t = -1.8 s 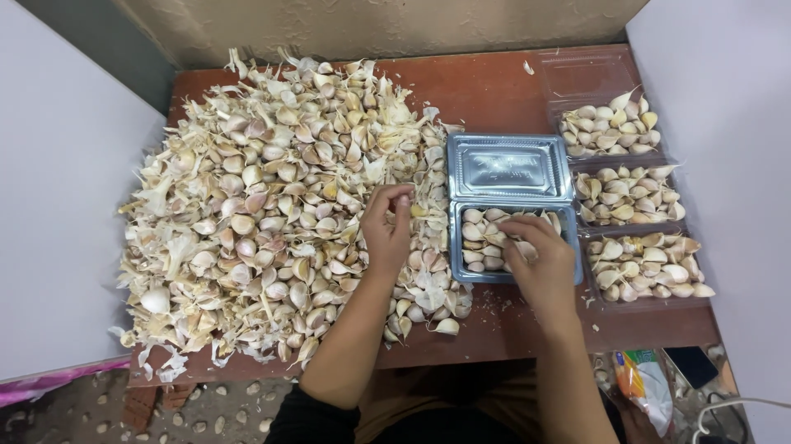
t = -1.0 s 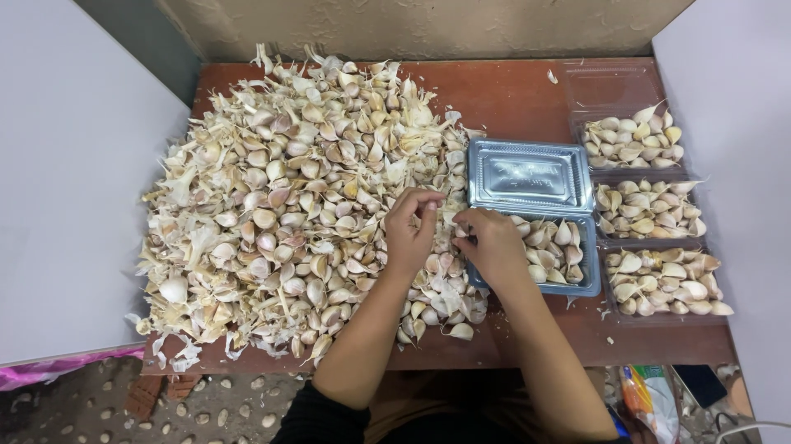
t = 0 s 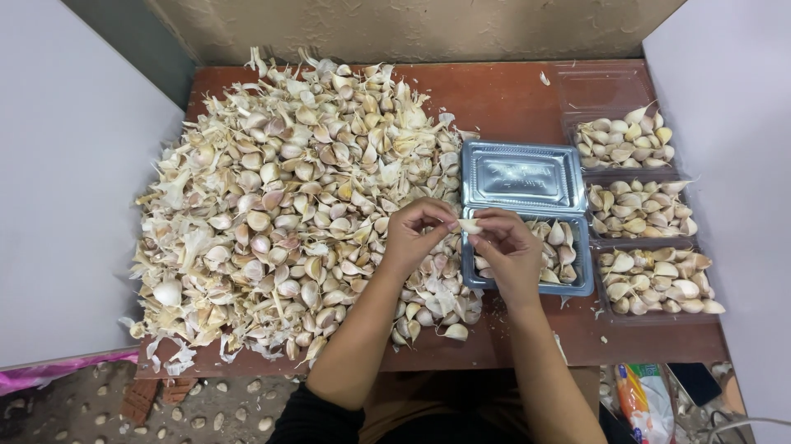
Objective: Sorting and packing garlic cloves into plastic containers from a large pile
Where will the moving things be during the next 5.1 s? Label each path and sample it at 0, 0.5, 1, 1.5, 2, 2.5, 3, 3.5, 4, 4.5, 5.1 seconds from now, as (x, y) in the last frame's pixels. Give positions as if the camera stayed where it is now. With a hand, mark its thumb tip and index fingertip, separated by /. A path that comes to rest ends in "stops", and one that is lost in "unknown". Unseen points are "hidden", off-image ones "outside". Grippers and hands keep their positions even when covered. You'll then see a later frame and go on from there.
slender garlic clove with loose skin: (470, 226) (469, 225) (475, 229) (485, 240) hidden hidden hidden hidden hidden hidden hidden
left hand: (458, 223)/(453, 219) (468, 232)/(466, 215) (472, 235)/(470, 220) (476, 239)/(475, 236) (481, 244)/(482, 244) (475, 239)/(479, 237) (466, 229)/(473, 206) (471, 238)/(477, 219) (513, 296)/(512, 285) (514, 288)/(511, 286) (532, 299)/(534, 286)
right hand: (469, 235)/(479, 223) (475, 232)/(472, 235) (474, 235)/(480, 222) (476, 246)/(482, 230) (559, 263)/(571, 252) (556, 266)/(559, 253) (583, 265)/(594, 251) (571, 273)/(588, 255) (583, 275)/(596, 260) (588, 297)/(603, 275) (587, 291)/(610, 276)

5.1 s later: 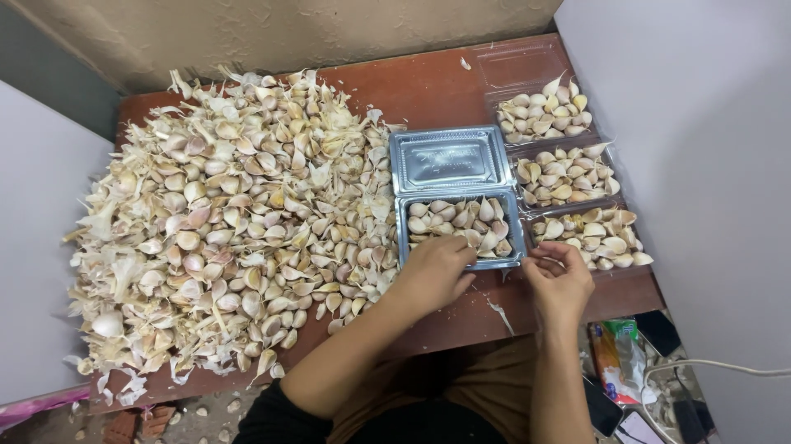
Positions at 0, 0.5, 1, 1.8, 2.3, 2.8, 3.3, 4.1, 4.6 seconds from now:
clear plastic container of garlic: (459, 221) (459, 221) (459, 221) (458, 221) (459, 220) (459, 217) (461, 216) (461, 220) (465, 196)
left hand: (469, 278)/(470, 264) (503, 258)/(497, 257) (509, 249)/(497, 255) (429, 266)/(443, 247) (407, 258)/(401, 235) (406, 244)/(408, 220) (410, 239)/(408, 214) (403, 199)/(416, 185) (405, 188)/(416, 167)
right hand: (523, 262)/(543, 245) (527, 249)/(545, 237) (533, 245)/(525, 254) (513, 244)/(507, 260) (518, 242)/(515, 262) (515, 241)/(511, 257) (515, 242)/(505, 246) (522, 242)/(515, 240) (539, 206)/(536, 214)

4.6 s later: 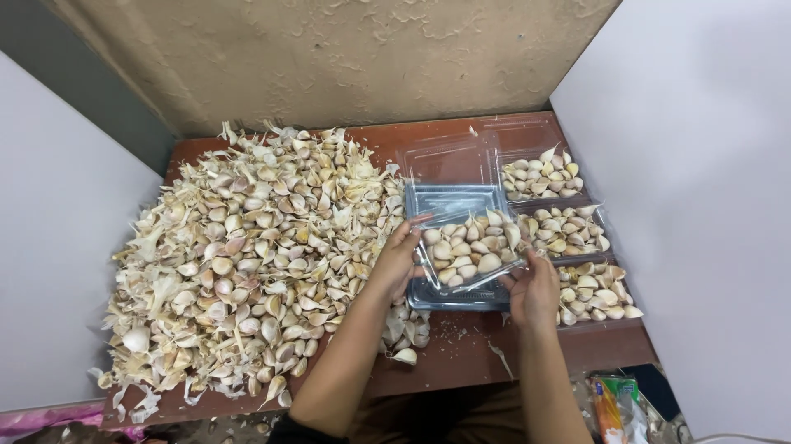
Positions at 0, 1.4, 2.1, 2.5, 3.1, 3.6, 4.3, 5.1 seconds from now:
clear plastic container of garlic: (467, 239) (517, 130) stops
left hand: (415, 229)/(426, 212) (476, 134)/(472, 122) (486, 150)/(479, 135) (478, 182)/(482, 171) (413, 302)/(397, 248) (410, 319)/(401, 280) (416, 317)/(410, 299) (413, 320)/(414, 316)
right hand: (532, 253)/(529, 259) (497, 157)/(525, 149) (491, 152)/(519, 149) (483, 183)/(485, 171) (446, 311)/(436, 295) (451, 313)/(443, 302) (460, 310)/(451, 299) (436, 340)/(429, 313)

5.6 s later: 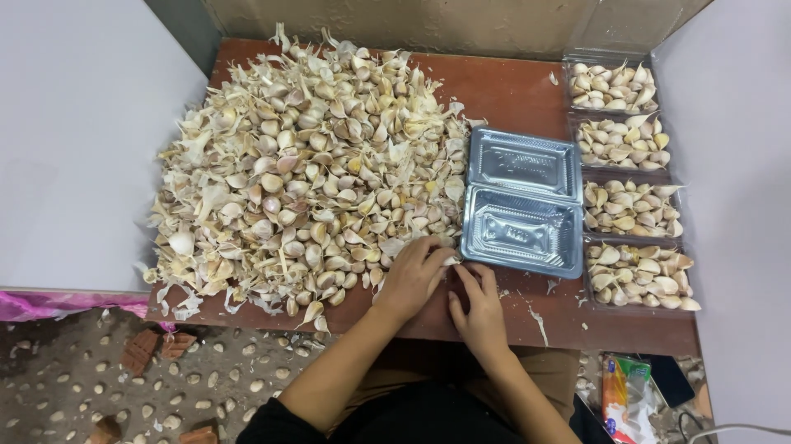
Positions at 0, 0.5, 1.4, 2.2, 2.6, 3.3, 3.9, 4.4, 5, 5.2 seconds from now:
cream garlic clove: hidden hidden hidden (493, 282) (470, 295) (556, 266) (551, 268) (552, 269) (548, 262) (534, 254)
pinkish garlic clove: hidden hidden hidden (498, 264) (517, 258) (549, 249) (543, 251) (542, 252) (544, 243) (526, 234)
pale pointed garlic clove: hidden hidden hidden hidden (467, 273) (561, 244) (556, 246) (556, 246) (550, 239) (530, 232)
left hand: (448, 265)/(453, 251) (443, 254)/(447, 242) (471, 273)/(475, 266) (426, 298)/(433, 292) (463, 281)/(477, 266) (472, 278)/(475, 251) (483, 223)/(481, 228) (478, 229)/(483, 228) (432, 223)/(431, 195) (480, 258)/(474, 217)
right hand: (453, 293)/(456, 266) (454, 286)/(450, 265) (481, 260)/(476, 239) (514, 253)/(494, 242) (480, 267)/(468, 253) (565, 242)/(563, 232) (556, 247)/(557, 234) (556, 248)/(557, 235) (556, 244)/(553, 229) (538, 240)/(535, 217)

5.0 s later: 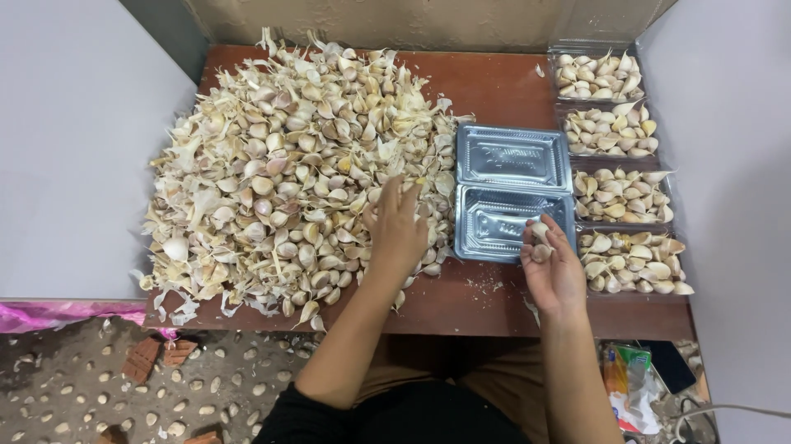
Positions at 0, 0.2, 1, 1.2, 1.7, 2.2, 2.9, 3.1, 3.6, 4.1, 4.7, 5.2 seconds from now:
cream garlic clove: (541, 253) (527, 246) (536, 239) (525, 234) (525, 228) hidden hidden hidden hidden hidden hidden hidden
pinkish garlic clove: (536, 234) (518, 226) (530, 222) (514, 223) (483, 235) stops
pale pointed garlic clove: (540, 229) (520, 223) (476, 216) stops
left hand: (423, 219)/(421, 192) (472, 251)/(464, 211) (466, 261)/(468, 229) (456, 256)/(458, 225) (430, 257)/(437, 226) (413, 248)/(419, 239) (419, 254)/(419, 228) (417, 253)/(418, 232) (422, 243)/(426, 225) (459, 264)/(466, 247) (408, 235)/(412, 220) (431, 260)/(428, 232)
right hand: (548, 234)/(545, 220) (529, 231)/(526, 209) (536, 229)/(535, 213) (518, 237)/(519, 209) (514, 232)/(517, 201) (505, 233)/(509, 206) (507, 241)/(510, 219) (512, 244)/(516, 225) (496, 250)/(499, 235) (456, 261)/(453, 237) (515, 239)/(507, 223) (532, 241)/(539, 216)

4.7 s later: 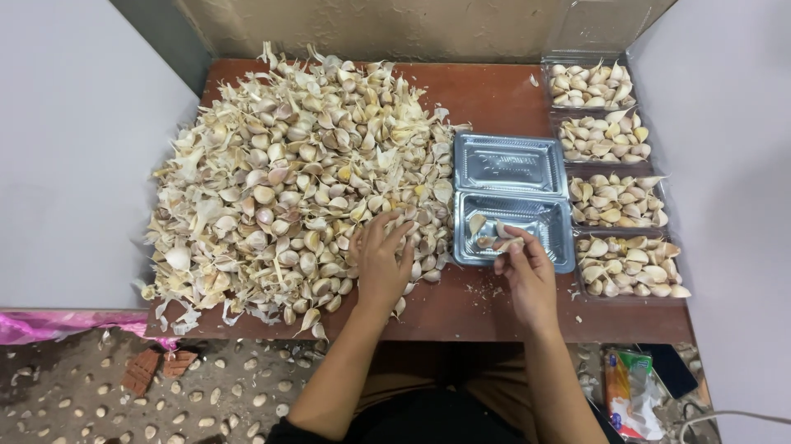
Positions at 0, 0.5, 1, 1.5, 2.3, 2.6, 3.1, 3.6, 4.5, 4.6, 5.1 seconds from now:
plump white garlic clove: hidden hidden hidden (439, 247) (457, 253) (458, 254) (461, 262) (509, 238) (516, 223) stops
left hand: (409, 241)/(412, 227) (431, 266)/(428, 238) (427, 260)/(429, 238) (445, 258)/(441, 239) (456, 260)/(451, 239) (457, 264)/(449, 245) (446, 254)/(448, 253) (414, 239)/(422, 250) (402, 246)/(411, 234) stops
right hand: (514, 244)/(506, 228) (530, 246)/(537, 221) (524, 246)/(539, 220) (499, 254)/(504, 225) (462, 261)/(467, 243) (464, 262)/(467, 244) (477, 255)/(474, 247) (528, 242)/(527, 237) (433, 288)/(428, 263) (432, 299)/(426, 266) (431, 285)/(425, 269)

